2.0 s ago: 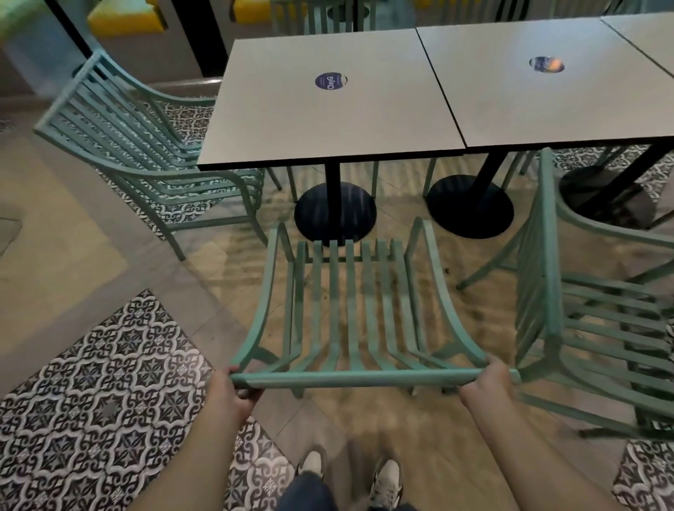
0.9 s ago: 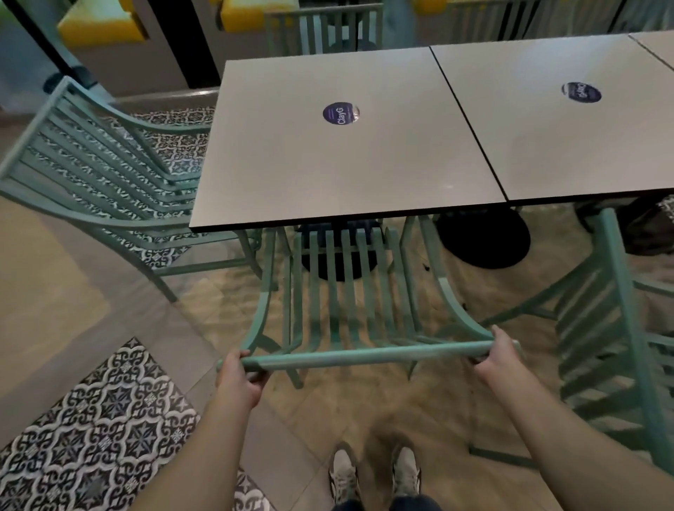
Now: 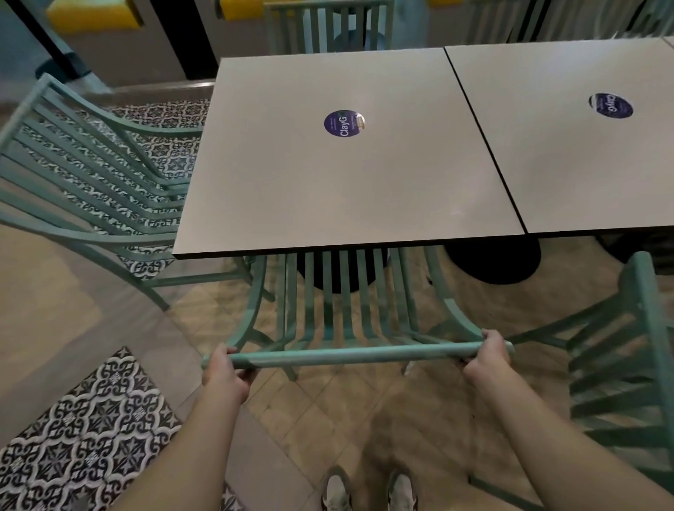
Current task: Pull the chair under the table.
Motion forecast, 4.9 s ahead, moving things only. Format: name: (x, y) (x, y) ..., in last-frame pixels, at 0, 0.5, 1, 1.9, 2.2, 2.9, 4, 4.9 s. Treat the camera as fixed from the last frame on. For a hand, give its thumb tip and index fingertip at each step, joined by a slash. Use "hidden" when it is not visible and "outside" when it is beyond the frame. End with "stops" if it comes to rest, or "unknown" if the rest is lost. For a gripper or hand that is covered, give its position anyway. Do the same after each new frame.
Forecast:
green slatted armchair: (347, 311) (348, 312) (351, 314) (509, 351) stops
green slatted armchair: (627, 374) (627, 374) (627, 374) (627, 374) (627, 374) (627, 374) (669, 451) outside
left hand: (238, 347)/(236, 351) (241, 348)/(237, 353) (244, 349)/(236, 353) (345, 353)/(344, 374) (463, 379)/(452, 390) outside/(656, 327) (662, 337)/(653, 335) outside
right hand: (475, 328)/(472, 336) (479, 326)/(480, 337) (481, 324)/(481, 336) (554, 401)/(532, 406) (637, 475)/(611, 469) outside outside outside

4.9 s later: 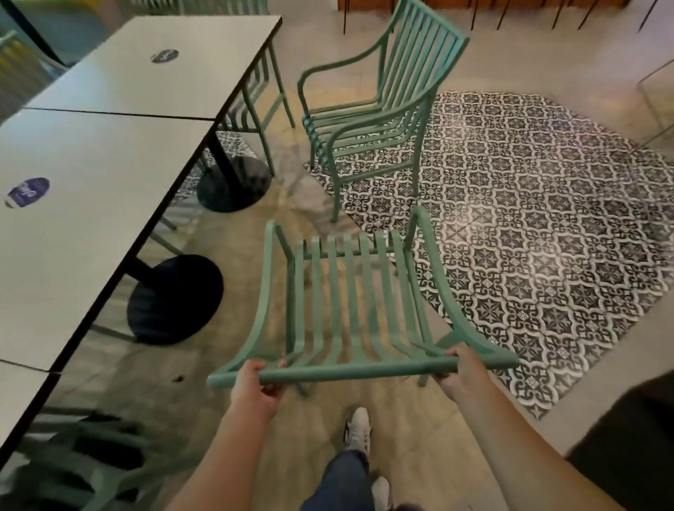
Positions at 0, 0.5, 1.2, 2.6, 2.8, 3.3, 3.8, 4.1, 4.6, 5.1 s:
green slatted armchair: (351, 318) (379, 301) (392, 281) (371, 257) (371, 254) (373, 251) (368, 259) (364, 258) (331, 260) (282, 266)
left hand: (269, 365)/(267, 365) (322, 352)/(316, 353) (363, 342)/(362, 344) (401, 324)/(403, 322) (404, 321)/(406, 318) (386, 338)/(378, 383) (419, 312)/(404, 311) (411, 316)/(409, 316) (370, 314)/(368, 317) (311, 314)/(308, 319)
right hand: (442, 355)/(450, 355) (480, 309)/(483, 306) (491, 262)/(494, 258) (424, 204)/(427, 200) (419, 201)/(422, 196) (414, 161)/(416, 139) (431, 196)/(424, 208) (425, 194)/(420, 208) (387, 197)/(383, 205) (345, 200)/(344, 207)

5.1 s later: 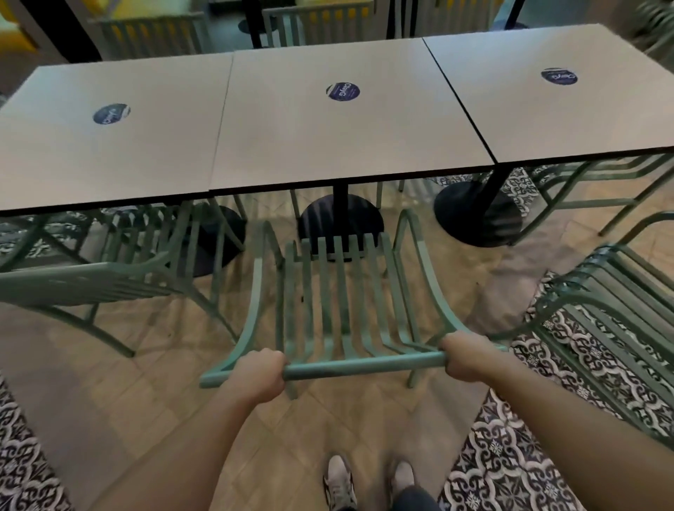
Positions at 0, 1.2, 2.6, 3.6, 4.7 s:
green slatted armchair: (339, 314) (369, 269) (347, 225) (353, 222) (356, 221)
left hand: (281, 371)/(279, 368) (262, 302)/(270, 312) (276, 246)/(270, 255) (285, 249)/(282, 249) (357, 266)/(345, 277)
right hand: (450, 360)/(444, 360) (490, 278)/(472, 290) (455, 226)/(454, 235) (464, 226)/(462, 235) (490, 244)/(489, 263)

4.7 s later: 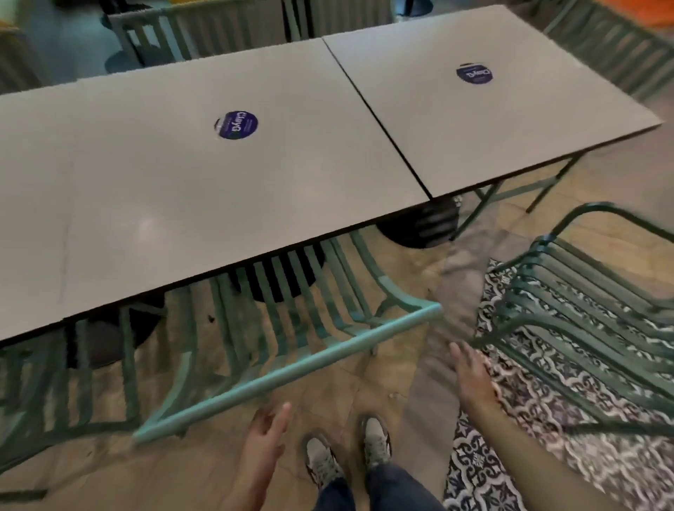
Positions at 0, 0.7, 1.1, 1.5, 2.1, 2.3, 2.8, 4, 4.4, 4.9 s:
green slatted armchair: (595, 316) (595, 316) (595, 316) (595, 316) (640, 301) (626, 300) (633, 342) (612, 338) (578, 320) (537, 304)
left hand: (296, 403)/(286, 407) outside/(671, 363) outside outside outside outside outside outside outside outside
right hand: (452, 337)/(452, 342) outside outside outside outside outside outside outside outside outside

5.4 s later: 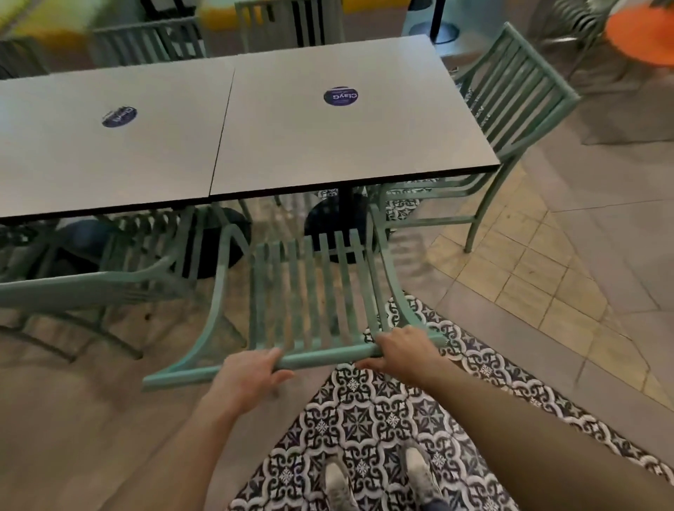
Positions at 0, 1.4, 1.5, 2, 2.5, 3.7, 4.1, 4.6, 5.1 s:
green slatted armchair: (307, 311) (291, 292) (290, 292) (434, 184) stops
green slatted armchair: (479, 158) (479, 158) (479, 158) (479, 158) (479, 158) (479, 158) (479, 158) (461, 134) (466, 134)
left hand: (296, 366)/(279, 362) (272, 338)/(252, 339) (274, 337)/(253, 340) (408, 277)/(399, 262) (578, 231)/(556, 222) (594, 63)/(573, 60) (554, 57)/(530, 58) (551, 73)/(535, 88) (553, 84)/(547, 89)
right hand: (355, 363)/(379, 352) (326, 335)/(354, 327) (326, 333)/(353, 326) (490, 300)/(510, 281) (642, 271)/(664, 254) (643, 45)/(632, 28) (571, 35)/(551, 28) (540, 52)/(513, 58) (521, 52)/(523, 48)

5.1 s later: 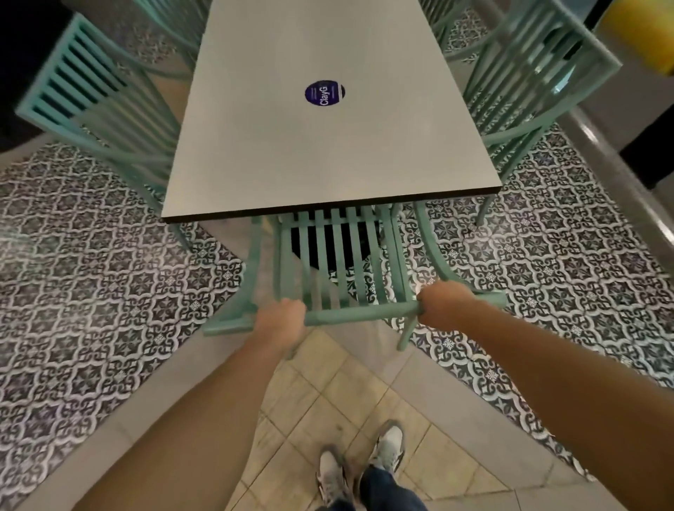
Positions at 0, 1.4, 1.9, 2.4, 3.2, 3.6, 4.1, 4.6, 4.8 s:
green slatted armchair: (339, 274) (347, 347) (349, 348) (346, 346) stops
left hand: (294, 319)/(295, 317) (315, 468)/(309, 449) (223, 442)/(219, 448) (230, 444)/(236, 445) (214, 443)/(220, 442) (220, 446)/(222, 444) (222, 448)/(227, 449) stops
right hand: (421, 309)/(428, 311) (457, 445)/(455, 432) (533, 414)/(562, 415) (507, 411)/(502, 406) (493, 409)/(494, 414) (495, 411)/(495, 411) (500, 417)/(499, 417) (502, 415)/(501, 415) (504, 416)/(500, 412)

